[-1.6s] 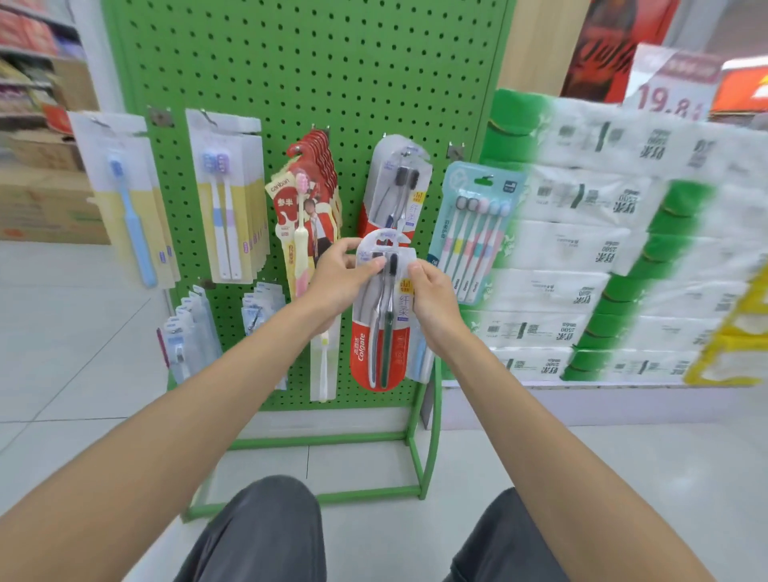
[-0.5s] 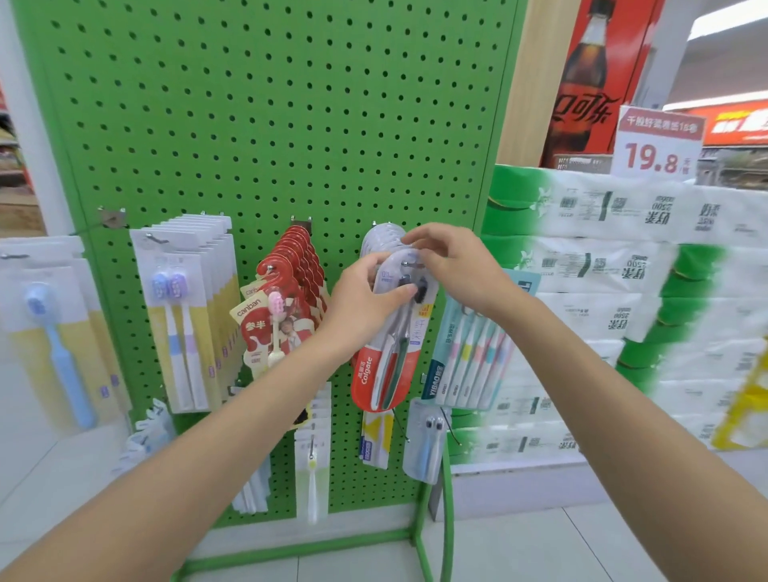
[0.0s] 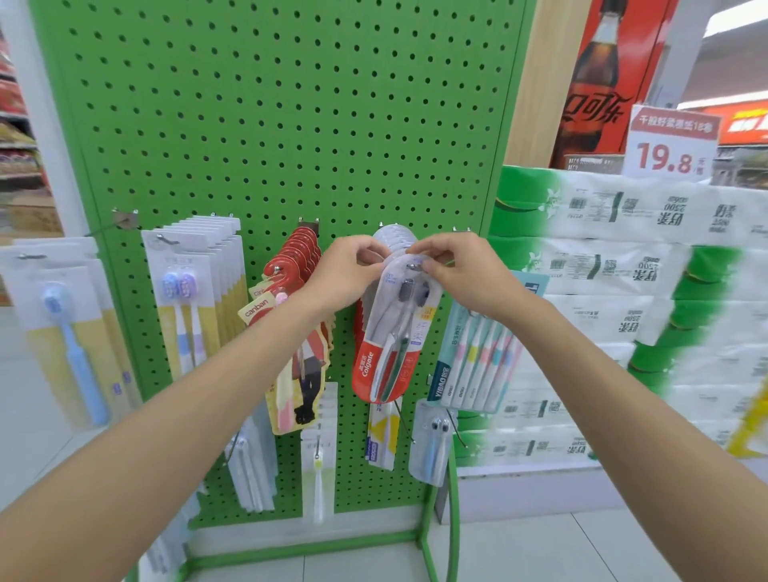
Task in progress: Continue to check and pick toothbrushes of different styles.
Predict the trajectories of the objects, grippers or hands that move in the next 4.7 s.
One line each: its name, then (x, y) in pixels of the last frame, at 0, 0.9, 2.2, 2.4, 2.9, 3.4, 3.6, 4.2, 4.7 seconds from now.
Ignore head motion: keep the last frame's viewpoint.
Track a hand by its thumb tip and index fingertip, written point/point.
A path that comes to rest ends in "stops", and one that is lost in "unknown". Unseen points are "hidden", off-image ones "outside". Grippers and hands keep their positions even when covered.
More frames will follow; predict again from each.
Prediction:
Colgate twin pack, navy and white toothbrushes: hidden (358, 328) (339, 502) (341, 511) (350, 502) (350, 482) (352, 477) (355, 462) (338, 471)
left hand: (392, 263)/(392, 261) (352, 256)/(353, 262) (331, 429)/(337, 429) (340, 464)/(344, 469) (333, 447)/(340, 452) (327, 432)/(336, 434) (328, 429)/(338, 429) (342, 441)/(320, 391) (343, 438)/(344, 421)
right hand: (425, 258)/(407, 250) (429, 256)/(407, 250) (356, 414)/(349, 429) (379, 412)/(369, 432) (375, 448)/(358, 476) (352, 499)/(350, 528) (353, 522)/(347, 525) (354, 534)/(355, 480) (334, 534)/(384, 447)

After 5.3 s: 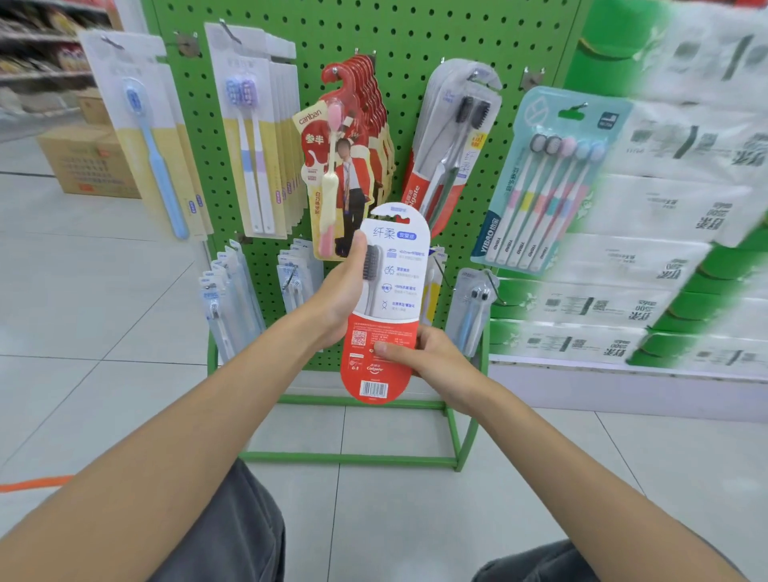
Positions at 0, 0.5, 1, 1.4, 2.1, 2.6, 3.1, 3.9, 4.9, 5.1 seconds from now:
Colgate twin pack, navy and white toothbrushes: (386, 305) (392, 331) (391, 342) (422, 293) (403, 297) (392, 160) (395, 137) (409, 158) (422, 150) hidden
left hand: (362, 235)/(395, 254) (394, 257)/(419, 288) (403, 270)/(419, 301) (436, 298)/(442, 272) (411, 225)/(416, 223) (411, 56)/(413, 64) (413, 52)/(415, 50) (434, 79)/(438, 75) (455, 84)/(451, 85) (435, 72)/(441, 70)
right hand: (373, 348)/(372, 332) (400, 308)/(395, 300) (436, 275)/(423, 284) (419, 267)/(415, 278) (434, 214)/(436, 236) (513, 57)/(490, 38) (491, 84)/(475, 80) (496, 84)/(480, 78) (487, 82)/(477, 56) (487, 86)/(476, 67)

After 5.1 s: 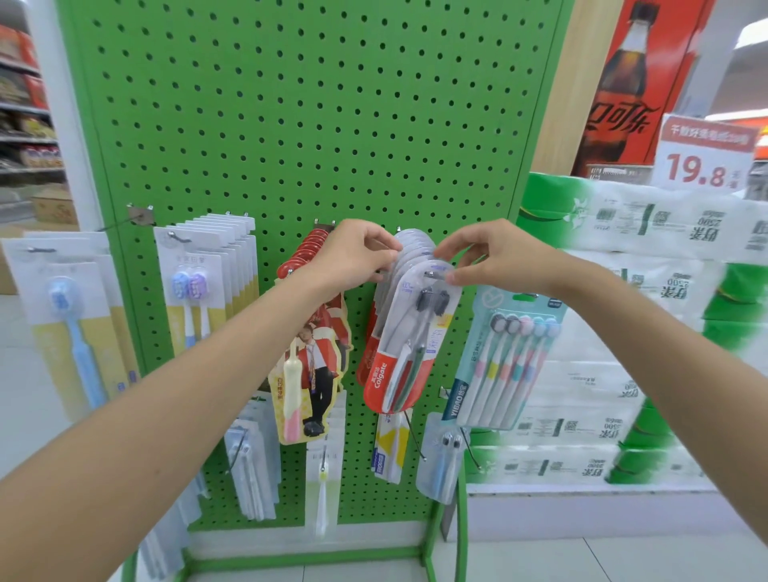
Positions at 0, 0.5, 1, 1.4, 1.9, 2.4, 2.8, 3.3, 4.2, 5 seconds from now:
Colgate twin pack, navy and white toothbrushes: hidden hidden (367, 316) (359, 329) (356, 378) (333, 555) outside outside (323, 536) (317, 559)
left hand: (393, 254)/(398, 252) (407, 260)/(406, 261) (382, 246)/(384, 244) (356, 258)/(364, 262) (357, 296)/(356, 300) (333, 467)/(343, 459) (340, 511)/(349, 515) (332, 520)/(336, 509) (292, 483)/(310, 467) (304, 507)/(323, 482)
right hand: (443, 279)/(432, 260) (432, 275)/(431, 268) (438, 271)/(437, 267) (437, 273)/(434, 263) (422, 301)/(401, 284) (358, 468)/(351, 466) (374, 486)/(362, 496) (353, 551)/(348, 532) outside outside

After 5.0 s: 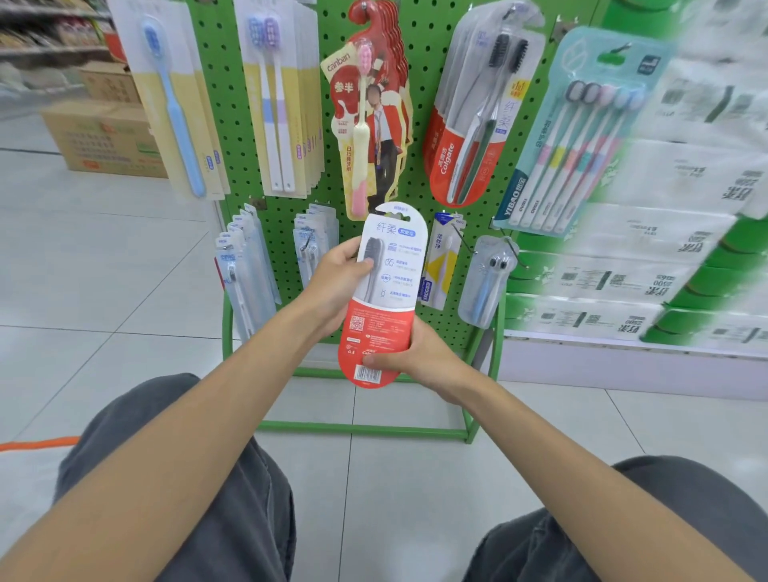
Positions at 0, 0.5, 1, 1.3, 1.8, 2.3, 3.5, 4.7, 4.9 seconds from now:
Colgate twin pack, green and white toothbrushes: (486, 108) (486, 108) (486, 108) (486, 108) (486, 108) (486, 108) (482, 124) (486, 106) (486, 106)
Colgate twin pack, navy and white toothbrushes: (383, 296) (391, 317) (393, 324) (414, 339) (413, 331) (431, 189) (428, 91) hidden hidden
left hand: (372, 260)/(387, 245) (389, 263)/(408, 270) (402, 277)/(417, 273) (433, 329)/(444, 288) (418, 259)/(423, 261) (440, 89)/(442, 100) (448, 10)/(450, 10) (467, 25)/(470, 22) (477, 33)/(477, 33)
right hand: (363, 364)/(368, 324) (406, 294)/(397, 294) (452, 265)/(441, 272) (452, 270)/(433, 281) (435, 256)/(438, 263) (524, 36)/(524, 5) (518, 15)/(502, 17) (524, 10)/(513, 15) (519, 24)/(510, 26)

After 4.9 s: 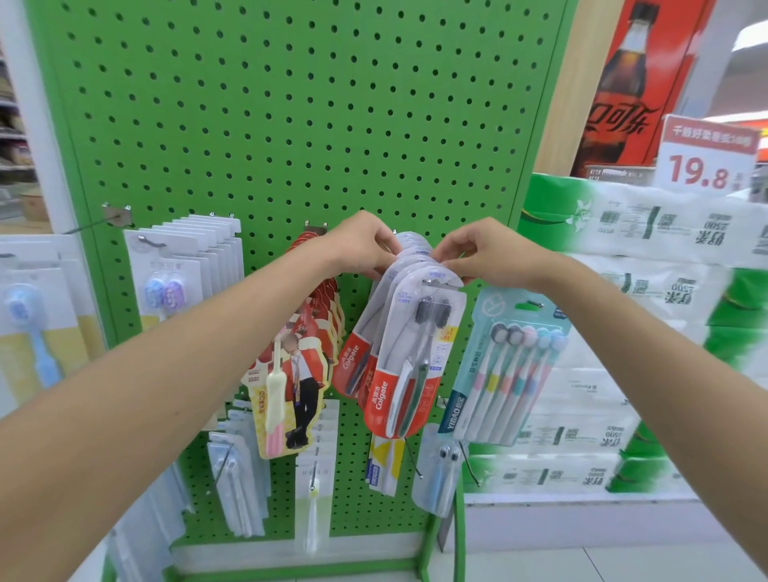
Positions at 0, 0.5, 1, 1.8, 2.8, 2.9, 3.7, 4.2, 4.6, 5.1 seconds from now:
Colgate twin pack, green and white toothbrushes: (365, 330) (361, 315) (357, 334) (321, 515) outside outside (319, 578) (329, 530) (319, 555) outside
left hand: (401, 266)/(401, 263) (364, 251)/(365, 253) (353, 256)/(346, 257) (321, 426)/(328, 417) (347, 518)/(344, 488) (345, 515)/(344, 487) (312, 482)/(323, 445) (332, 506)/(311, 437) (301, 479)/(329, 464) (355, 533)/(379, 537)
right hand: (439, 268)/(431, 268) (438, 265)/(433, 266) (424, 241)/(418, 256) (344, 436)/(358, 397) outside/(333, 561) outside/(333, 566) outside outside/(335, 537) outside/(328, 574) (379, 541)/(376, 528)

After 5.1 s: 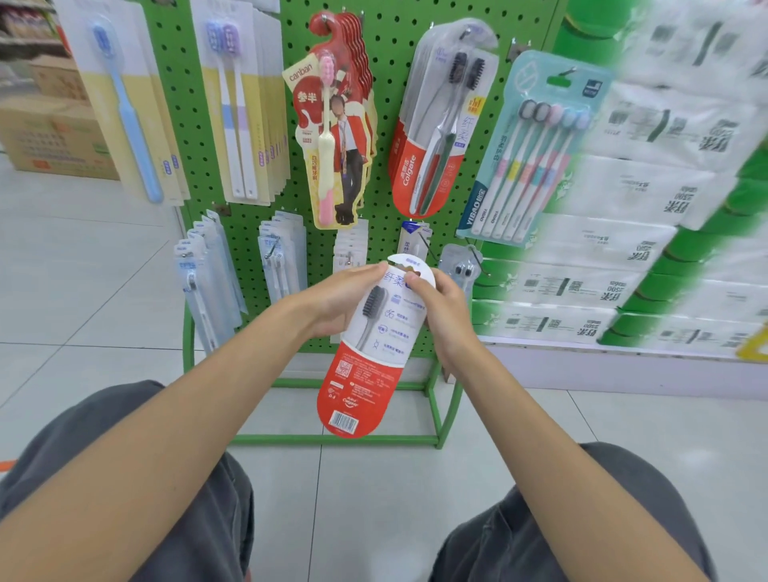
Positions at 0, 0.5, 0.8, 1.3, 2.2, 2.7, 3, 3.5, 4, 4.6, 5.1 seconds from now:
Colgate twin pack, green and white toothbrushes: (376, 347) (380, 349) (391, 329) (385, 324) (377, 215) (378, 115) (382, 107) (388, 111) (392, 109) hidden hidden
left hand: (388, 270)/(406, 282) (392, 281)/(411, 289) (382, 265)/(401, 265) (392, 269)/(383, 251) (386, 121)/(391, 124) (391, 14)/(391, 27) (400, 17)/(409, 20) (404, 31)/(409, 26) (408, 32)/(412, 25) (442, 44)/(445, 39) (436, 48)/(438, 45)
right hand: (406, 277)/(403, 276) (424, 272)/(416, 281) (364, 298)/(388, 273) (396, 286)/(392, 273) (438, 164)/(423, 155) outside (473, 29)/(455, 37) (463, 24)/(452, 49) (461, 28)/(451, 52) (473, 41)/(468, 43) (473, 58)/(469, 54)

